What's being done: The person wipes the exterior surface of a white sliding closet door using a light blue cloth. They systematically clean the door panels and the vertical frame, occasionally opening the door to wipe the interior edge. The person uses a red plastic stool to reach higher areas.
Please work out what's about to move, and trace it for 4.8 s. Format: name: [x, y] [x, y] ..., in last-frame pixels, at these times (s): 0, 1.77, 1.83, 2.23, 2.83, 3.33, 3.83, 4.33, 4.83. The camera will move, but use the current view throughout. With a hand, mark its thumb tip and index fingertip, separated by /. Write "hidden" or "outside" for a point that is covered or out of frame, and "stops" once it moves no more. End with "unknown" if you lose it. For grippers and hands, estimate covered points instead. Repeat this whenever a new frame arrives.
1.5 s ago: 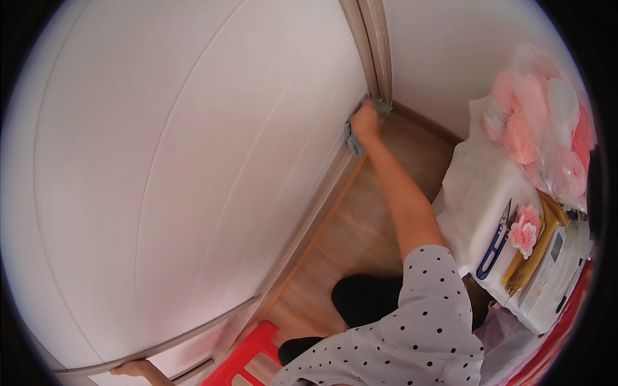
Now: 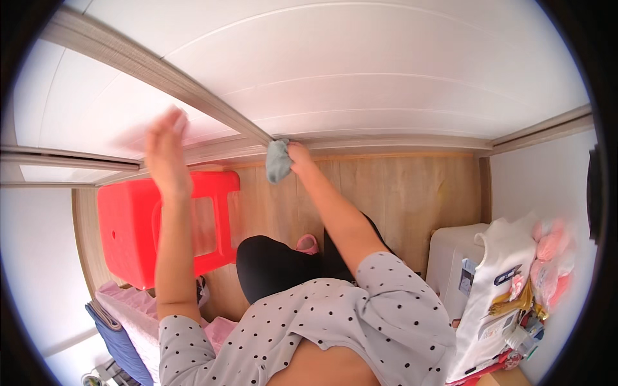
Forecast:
light blue cloth: [278, 161] [308, 204] [303, 184] [291, 172] [288, 180] [275, 168] [285, 171] [364, 145] [424, 155]
white sliding closet door: [352, 68] [352, 68] [352, 68] [331, 59] [325, 68] [328, 69] [329, 67] [338, 59] [371, 36]
left hand: [167, 126]/[168, 112] [273, 184]/[277, 175] [250, 162]/[246, 151] [211, 97]/[191, 97] [212, 99]/[192, 98] [214, 98]/[194, 100] [213, 100]/[191, 97] [186, 109]/[172, 106] [159, 117]/[150, 119]
right hand: [280, 145]/[278, 142] [300, 195]/[297, 176] [301, 180]/[301, 162] [291, 156]/[288, 144] [289, 159]/[280, 147] [284, 163]/[275, 152] [291, 162]/[288, 151] [375, 153]/[376, 143] [434, 155]/[436, 143]

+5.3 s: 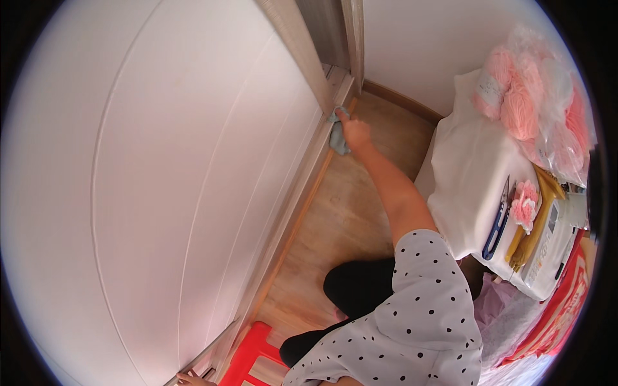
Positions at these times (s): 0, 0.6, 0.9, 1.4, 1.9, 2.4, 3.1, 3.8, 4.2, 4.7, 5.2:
light blue cloth: [339, 135] [343, 126] [332, 111] [320, 145] [323, 156] [305, 161] [329, 110] [342, 115] [337, 173] [335, 217] [260, 320]
white sliding closet door: [159, 169] [143, 211] [138, 216] [140, 230] [148, 265] [152, 259] [143, 256] [142, 227] [151, 218] [155, 217] [158, 298]
left hand: [175, 369]/[175, 367] [175, 368]/[178, 367] [176, 370]/[179, 368] [173, 371]/[176, 369] [174, 375]/[177, 373] [177, 381]/[180, 378] outside/[178, 383] [179, 385]/[182, 383] [179, 380]/[182, 380] [180, 370]/[182, 373] [246, 346]/[237, 328]
right hand: [348, 124]/[338, 110] [343, 95]/[340, 87] [332, 80]/[332, 67] [314, 123]/[310, 113] [315, 130]/[309, 124] [309, 151]/[307, 144] [294, 110]/[289, 106] [321, 132]/[313, 131] [330, 148]/[331, 137] [325, 201]/[317, 195] [245, 305]/[234, 302]

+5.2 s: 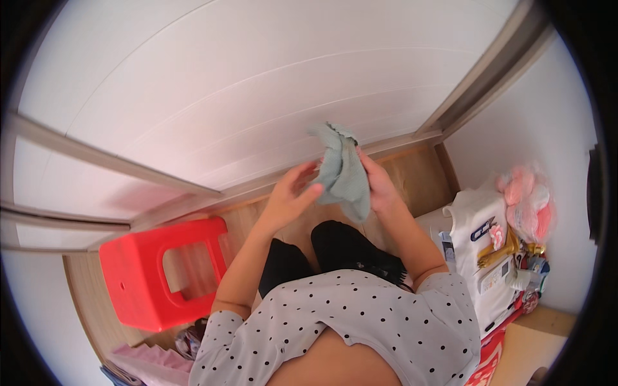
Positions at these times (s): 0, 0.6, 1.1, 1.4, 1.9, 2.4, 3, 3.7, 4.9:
light blue cloth: [342, 172] [281, 198] [265, 203] [284, 193] [289, 216] [429, 100] [456, 65] [451, 106] [463, 66]
white sliding closet door: [270, 87] [270, 87] [270, 87] [270, 87] [270, 87] [277, 27] [279, 21] [286, 26] [281, 21]
left hand: [310, 181]/[310, 166] [259, 193]/[263, 191] [233, 181]/[245, 184] [235, 182]/[234, 178] [233, 190]/[231, 173] [97, 155]/[106, 152] [91, 162]/[97, 159] [90, 163]/[94, 160] [87, 165]/[91, 162]
right hand: [357, 149]/[340, 146] [290, 178]/[284, 172] [282, 185]/[280, 161] [283, 181]/[284, 180] [294, 194]/[289, 182] [443, 96]/[450, 89] [456, 65]/[465, 59] [463, 88]/[464, 83] [478, 50]/[481, 49]

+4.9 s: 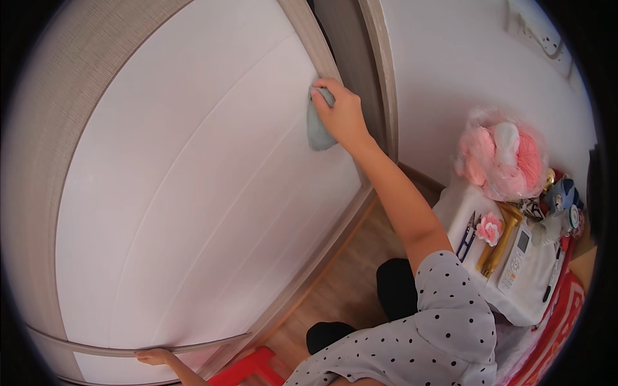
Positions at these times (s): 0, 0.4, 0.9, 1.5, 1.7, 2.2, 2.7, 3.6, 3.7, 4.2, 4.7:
light blue cloth: [320, 124] [324, 114] [294, 142] [308, 120] [285, 163] [287, 160] [308, 156] [325, 144] [325, 127] [323, 137] [318, 124]
right hand: [318, 91]/[320, 84] [318, 89]/[323, 82] [286, 108]/[292, 101] [304, 97]/[311, 92] [283, 134]/[286, 127] [281, 144]/[284, 138] [307, 133]/[310, 129] [326, 118]/[332, 115] [329, 96]/[336, 95] [327, 102]/[333, 105] [323, 89]/[332, 94]

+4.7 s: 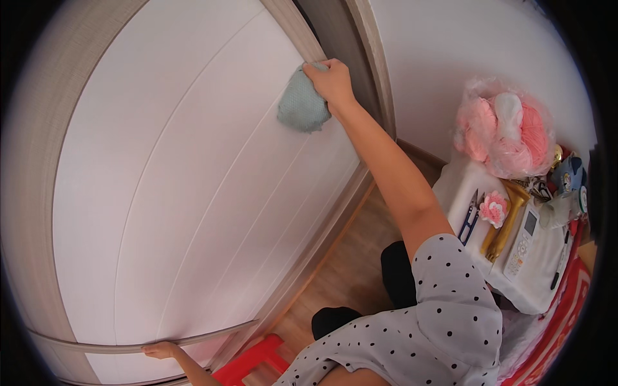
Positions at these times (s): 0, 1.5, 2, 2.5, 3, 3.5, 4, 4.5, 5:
light blue cloth: [302, 102] [324, 149] [326, 137] [314, 192] [295, 202] [316, 191] [262, 228] [269, 211] [211, 252]
white sliding closet door: [193, 174] [194, 175] [197, 171] [198, 175] [197, 180] [201, 190] [211, 202] [211, 224] [199, 234]
left hand: [141, 348]/[144, 343] [141, 348]/[144, 344] [141, 346]/[144, 341] [140, 344]/[142, 339] [140, 344]/[144, 339] [141, 345]/[144, 340] [146, 343]/[146, 340] [153, 329]/[158, 317] [156, 319]/[161, 306]
right hand: [304, 66]/[315, 70] [322, 122]/[325, 118] [323, 115]/[323, 111] [311, 163]/[312, 158] [296, 172]/[299, 169] [318, 162]/[323, 159] [268, 232]/[261, 228] [264, 201]/[267, 184] [215, 255]/[205, 253]

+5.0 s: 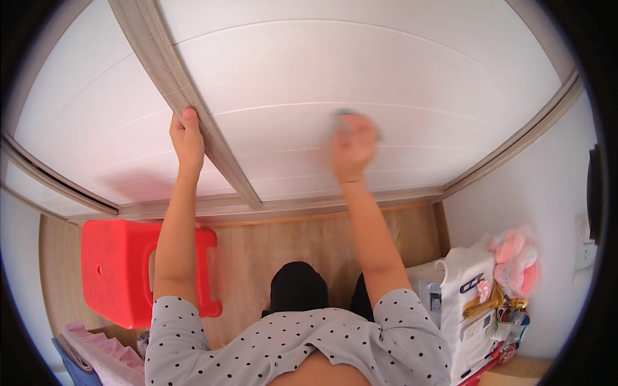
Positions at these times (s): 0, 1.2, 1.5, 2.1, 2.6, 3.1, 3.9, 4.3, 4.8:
light blue cloth: [346, 124] [370, 148] [308, 132] [306, 126] [329, 149] [291, 120] [295, 153] [234, 160] [309, 148]
left hand: [186, 108]/[195, 104] [192, 104]/[209, 106] [194, 106]/[207, 105] [192, 105]/[207, 110] [193, 107]/[204, 106] [195, 107]/[208, 105] [197, 101]/[211, 108] stops
right hand: [341, 129]/[344, 118] [396, 121]/[398, 119] [301, 131]/[305, 124] [298, 118]/[303, 116] [343, 124]/[346, 125] [280, 110]/[287, 111] [306, 110]/[307, 125] [237, 114]/[242, 134] [320, 104]/[314, 114]

